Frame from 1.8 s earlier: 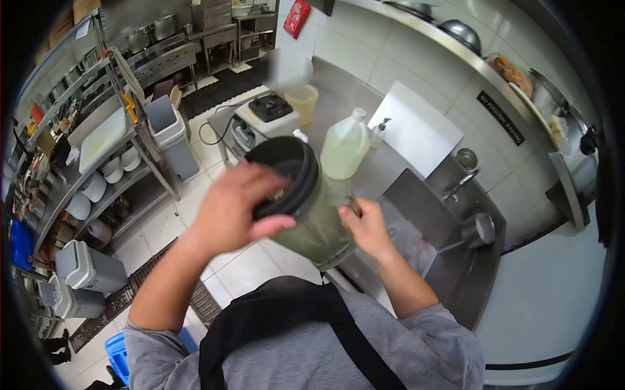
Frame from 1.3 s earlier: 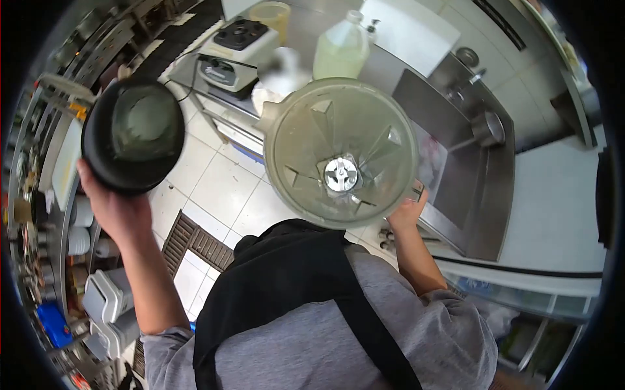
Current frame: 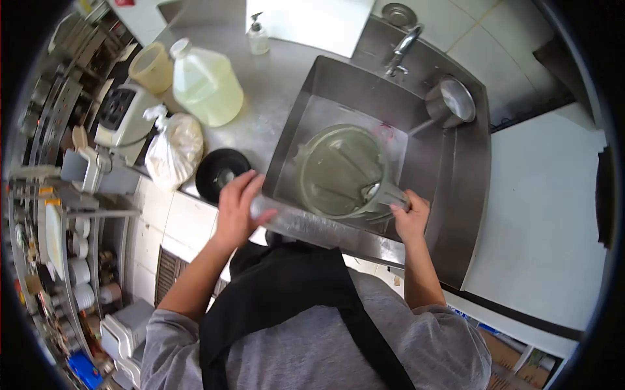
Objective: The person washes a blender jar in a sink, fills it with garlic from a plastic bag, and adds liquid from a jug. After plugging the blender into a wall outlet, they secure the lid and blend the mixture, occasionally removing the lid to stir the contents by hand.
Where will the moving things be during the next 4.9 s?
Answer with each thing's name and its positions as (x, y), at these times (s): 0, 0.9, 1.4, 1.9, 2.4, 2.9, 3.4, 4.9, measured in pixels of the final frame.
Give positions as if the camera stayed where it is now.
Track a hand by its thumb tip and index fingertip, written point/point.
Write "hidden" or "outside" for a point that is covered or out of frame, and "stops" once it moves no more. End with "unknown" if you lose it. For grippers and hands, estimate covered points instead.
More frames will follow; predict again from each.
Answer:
clear blender jar: (345, 175) (373, 108) (379, 118) (381, 107) (380, 109) (388, 94) (372, 96) (371, 195)
left hand: (270, 211)/(262, 178) (370, 124)/(366, 119) (374, 126)/(371, 122) (374, 119)/(374, 115) (374, 115)/(372, 112) (392, 98)/(387, 95) (386, 91)/(382, 86) (346, 166)/(351, 173)
right hand: (385, 204)/(399, 204) (391, 83)/(397, 78) (366, 88)/(364, 91) (360, 93)/(361, 93) (376, 80)/(373, 90) (398, 104)/(400, 114) (387, 103)/(391, 111) (347, 176)/(359, 174)

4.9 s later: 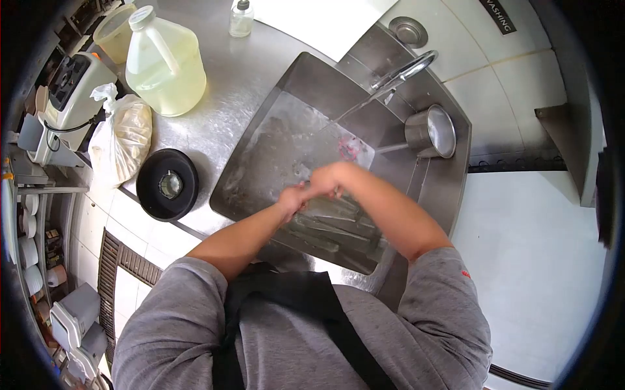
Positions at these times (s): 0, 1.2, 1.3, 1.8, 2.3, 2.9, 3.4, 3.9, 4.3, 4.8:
clear blender jar: (330, 222) (337, 203) (318, 193) (52, 244) (20, 251) hidden (41, 85) (40, 94) stops
white plastic bag of garlic: (120, 138) (120, 138) (120, 138) (120, 138) (120, 138) (111, 147) (110, 144) (103, 141) (110, 160) (98, 160)
left hand: (307, 184)/(311, 192) (245, 192)/(257, 208) (214, 199)/(229, 213) (58, 287)/(58, 276) unknown
right hand: (307, 198)/(319, 196) (371, 213)/(379, 203) (361, 217)/(372, 204) (182, 224)/(182, 207) (125, 131)/(140, 127) (105, 147)/(115, 129) (105, 141)/(114, 135) (99, 148)/(100, 137) (103, 176)/(108, 160) (97, 152)/(94, 140)

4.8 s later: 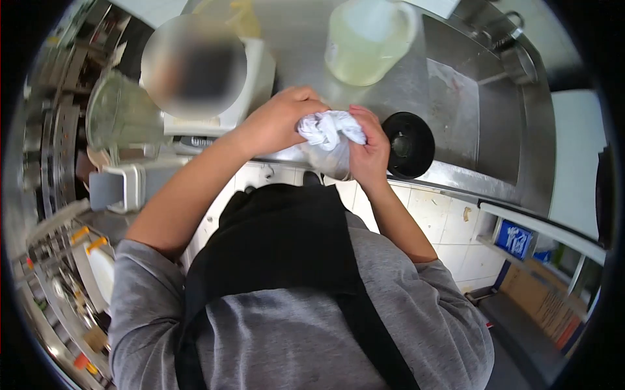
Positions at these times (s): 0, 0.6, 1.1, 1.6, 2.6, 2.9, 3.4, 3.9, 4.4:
white plastic bag of garlic: (330, 141) (269, 176) (154, 261) (107, 285) (75, 128) (78, 127) (79, 137) stops
left hand: (313, 129)/(326, 113) (229, 200)/(244, 178) (141, 302)/(134, 295) (106, 309)/(100, 317) (66, 150)/(87, 123) (65, 149)/(81, 129) (59, 156)/(67, 142) (62, 144)/(73, 125) (64, 133)/(71, 113)
right hand: (347, 129)/(345, 116) (254, 165)/(268, 140) (155, 275)/(146, 266) (108, 302)/(96, 300) (53, 107)/(63, 94) (66, 100)/(83, 77) (78, 113)/(90, 94) (74, 118)/(85, 100) (72, 119)/(95, 96)

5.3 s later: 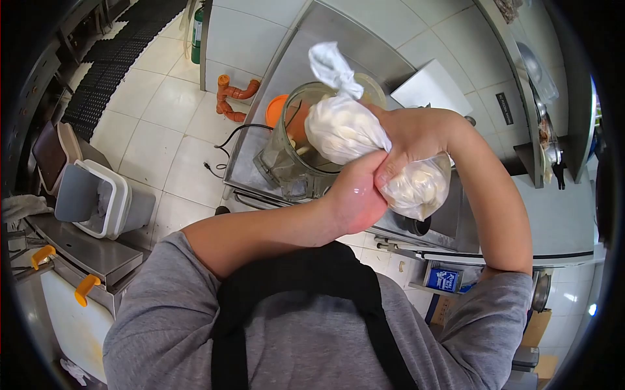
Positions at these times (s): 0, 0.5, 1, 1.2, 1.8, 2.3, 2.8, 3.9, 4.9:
white plastic bag of garlic: (379, 151) (369, 156) (379, 156) (379, 157) (385, 163) (388, 165) (396, 165) (388, 168) (385, 164)
left hand: (391, 149)/(412, 144) (374, 147)/(404, 147) (334, 155)/(345, 90) (334, 147)/(358, 89) (360, 115)/(366, 87) (362, 118)/(369, 98) (359, 119)/(391, 101) (351, 113)/(364, 95) (348, 110)/(365, 99)
right hand: (381, 185)/(360, 105) (376, 174)/(349, 128) (384, 154)/(360, 130) (373, 142)/(357, 132) (369, 143)/(351, 133) (374, 143)/(352, 128) (378, 143)/(358, 131) (375, 148)/(361, 142) (361, 138)/(345, 130)

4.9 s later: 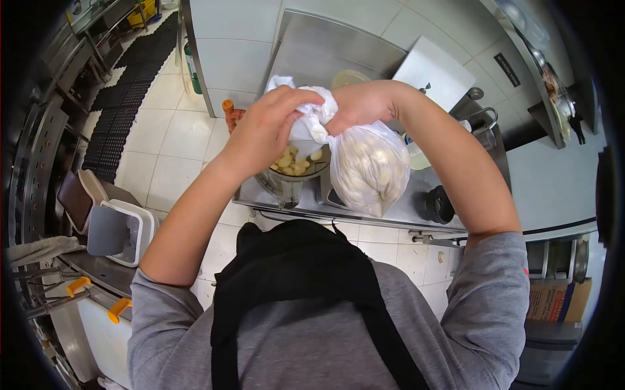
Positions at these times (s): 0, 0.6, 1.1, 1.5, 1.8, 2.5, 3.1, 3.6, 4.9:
white plastic bag of garlic: (359, 158) (353, 158) (353, 159) (353, 161) (352, 162) (352, 159) (342, 156) stops
left hand: (303, 114)/(316, 99) (303, 120)/(313, 110) (308, 126)/(309, 110) (312, 147)/(312, 128) (329, 128)/(331, 120) (321, 150)/(317, 117) (311, 126)/(301, 100) (308, 154)/(298, 107) (306, 135)/(300, 98)
right hand: (330, 137)/(318, 133) (330, 142)/(320, 139) (340, 146)/(325, 123) (343, 153)/(323, 122) (339, 151)/(324, 134) (341, 153)/(312, 137) (325, 155)/(311, 142) (317, 150)/(304, 141) (310, 130)/(299, 127)

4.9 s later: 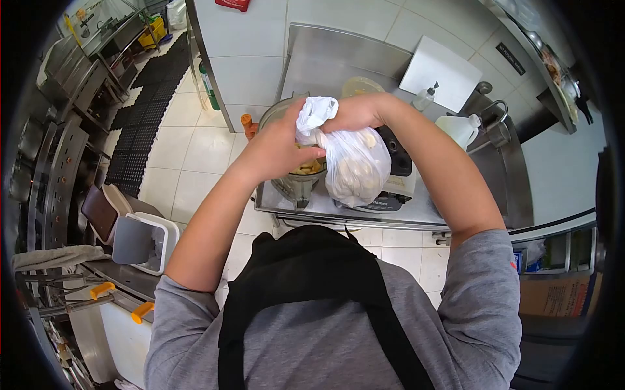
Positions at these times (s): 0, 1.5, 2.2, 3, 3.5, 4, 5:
white plastic bag of garlic: (349, 159) (348, 162) (346, 161) (438, 132) (437, 98) (438, 122) (217, 183)
left hand: (316, 139)/(308, 106) (315, 140)/(320, 120) (328, 152)/(325, 129) (461, 54)/(461, 56) (451, 72)/(435, 62) (439, 79)/(439, 84) (80, 84)/(168, 40)
right hand: (321, 134)/(311, 133) (319, 144)/(311, 136) (323, 136)/(313, 129) (450, 80)/(441, 64) (443, 44)/(440, 21) (465, 130)/(463, 114) (398, 173)/(391, 129)

